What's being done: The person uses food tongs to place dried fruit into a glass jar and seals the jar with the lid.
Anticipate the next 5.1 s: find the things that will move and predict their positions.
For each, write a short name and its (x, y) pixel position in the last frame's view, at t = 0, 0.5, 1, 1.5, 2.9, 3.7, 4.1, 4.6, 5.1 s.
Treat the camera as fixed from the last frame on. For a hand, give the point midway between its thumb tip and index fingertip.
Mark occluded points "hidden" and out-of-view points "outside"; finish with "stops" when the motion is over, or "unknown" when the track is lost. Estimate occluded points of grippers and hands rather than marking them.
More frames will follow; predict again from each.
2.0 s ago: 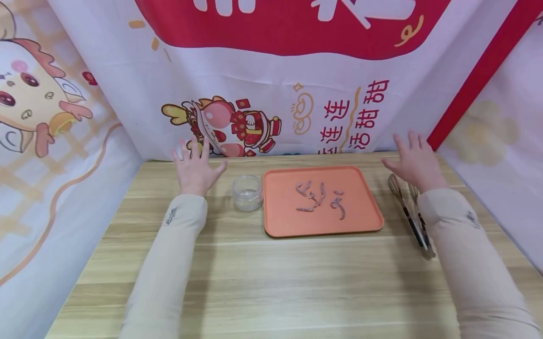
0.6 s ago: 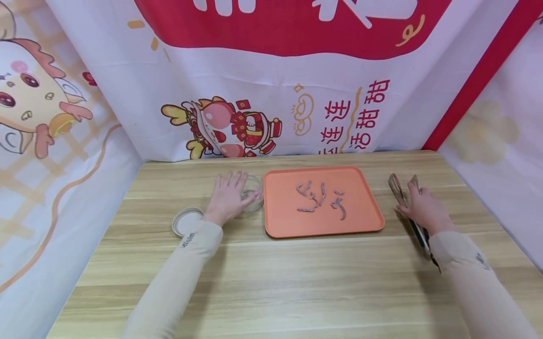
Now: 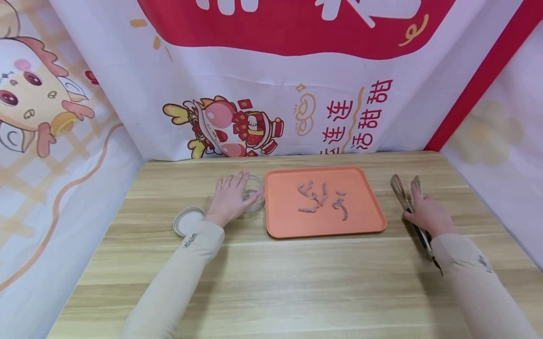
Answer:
metal food tongs: (415, 215) (412, 202) (408, 190) (400, 191) (385, 197) (385, 183) (369, 174) (335, 170) (308, 175)
short dried fruit strip: (340, 193) (340, 193) (340, 193) (340, 193) (341, 191) (339, 172) (323, 166) (290, 165) (263, 175)
right hand: (404, 200) (406, 196) (401, 188) (389, 191) (372, 197) (371, 182) (357, 174) (324, 170) (296, 177)

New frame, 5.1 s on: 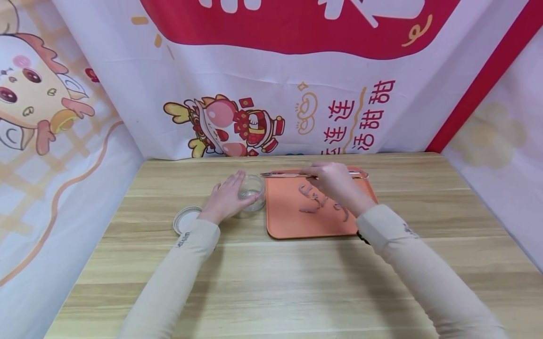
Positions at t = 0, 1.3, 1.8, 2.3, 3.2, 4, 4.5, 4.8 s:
metal food tongs: (310, 175) (293, 183) (302, 178) (338, 174) (381, 204) (395, 215) stops
right hand: (298, 177) (281, 185) (293, 179) (326, 176) (368, 206) (381, 215) stops

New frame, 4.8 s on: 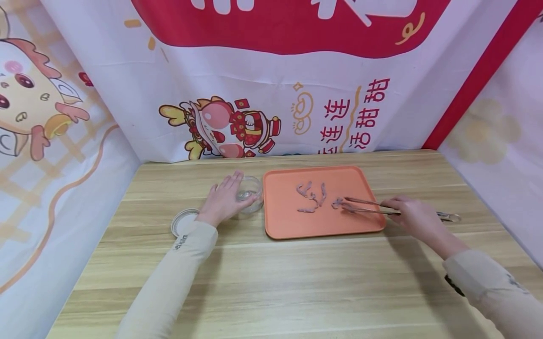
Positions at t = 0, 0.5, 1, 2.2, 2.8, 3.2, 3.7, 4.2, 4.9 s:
metal food tongs: (394, 210) (394, 212) (394, 212) (369, 172) (330, 173) (311, 175) (295, 178) (290, 179) (290, 182)
curved dried fruit strip: (347, 206) (346, 204) (344, 205) (317, 168) (280, 174) (265, 177) (253, 183) (250, 186) hidden
right hand: (380, 211) (380, 212) (381, 211) (356, 173) (317, 175) (300, 176) (287, 182) (280, 180) (280, 182)

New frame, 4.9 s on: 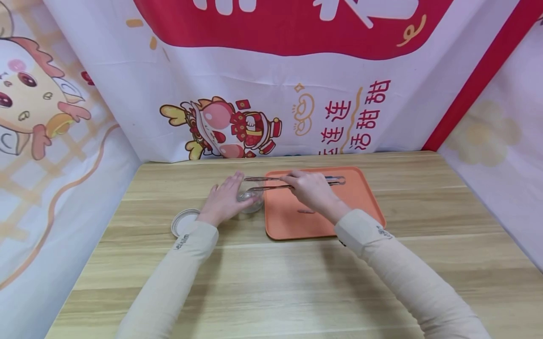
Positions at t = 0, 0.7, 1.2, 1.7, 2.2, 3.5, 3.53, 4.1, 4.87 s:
metal food tongs: (290, 183) (327, 176) (361, 191) (379, 201) (381, 208) (379, 207) (379, 207) (380, 205) (384, 192)
curled dried fruit strip: (336, 206) (336, 206) (336, 206) (336, 206) (336, 206) (335, 201) (335, 201) (335, 200) (336, 186)
right hand: (280, 183) (317, 179) (349, 193) (366, 204) (367, 209) (366, 207) (366, 207) (367, 205) (371, 193)

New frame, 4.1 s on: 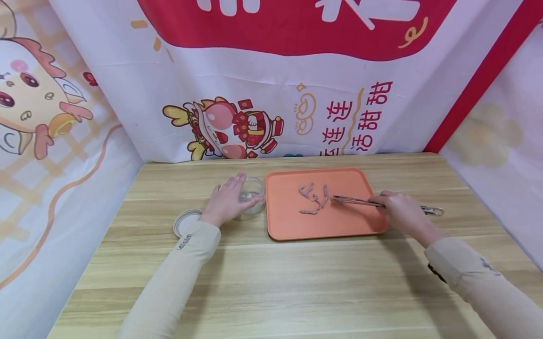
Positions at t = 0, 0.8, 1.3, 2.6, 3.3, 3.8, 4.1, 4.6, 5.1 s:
metal food tongs: (382, 205) (385, 192) (381, 183) (317, 173) (297, 182) (294, 188) (294, 187) (307, 182) (332, 175)
curled dried fruit strip: (337, 200) (338, 185) (334, 175) (274, 170) (256, 181) (254, 186) hidden hidden hidden
right hand: (369, 205) (372, 193) (367, 183) (307, 174) (286, 184) (282, 188) (284, 189) (294, 184) (320, 176)

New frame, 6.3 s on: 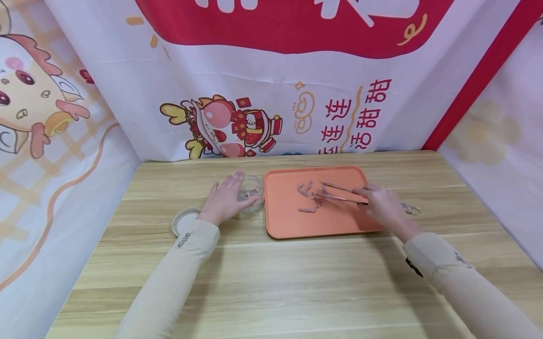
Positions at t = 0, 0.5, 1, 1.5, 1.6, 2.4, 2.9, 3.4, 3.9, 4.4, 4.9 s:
metal food tongs: (363, 199) (368, 199) (367, 198) (364, 200) (365, 200) (368, 190) (359, 172) (330, 167) (307, 172) (295, 178) (291, 179)
long dried fruit strip: (323, 190) (323, 190) (323, 190) (323, 192) (322, 192) (323, 179) (310, 159) (281, 159) (258, 174) (252, 183) (251, 187)
right hand: (350, 199) (354, 199) (354, 199) (351, 200) (351, 201) (355, 189) (345, 171) (320, 168) (297, 173) (288, 182) (282, 181)

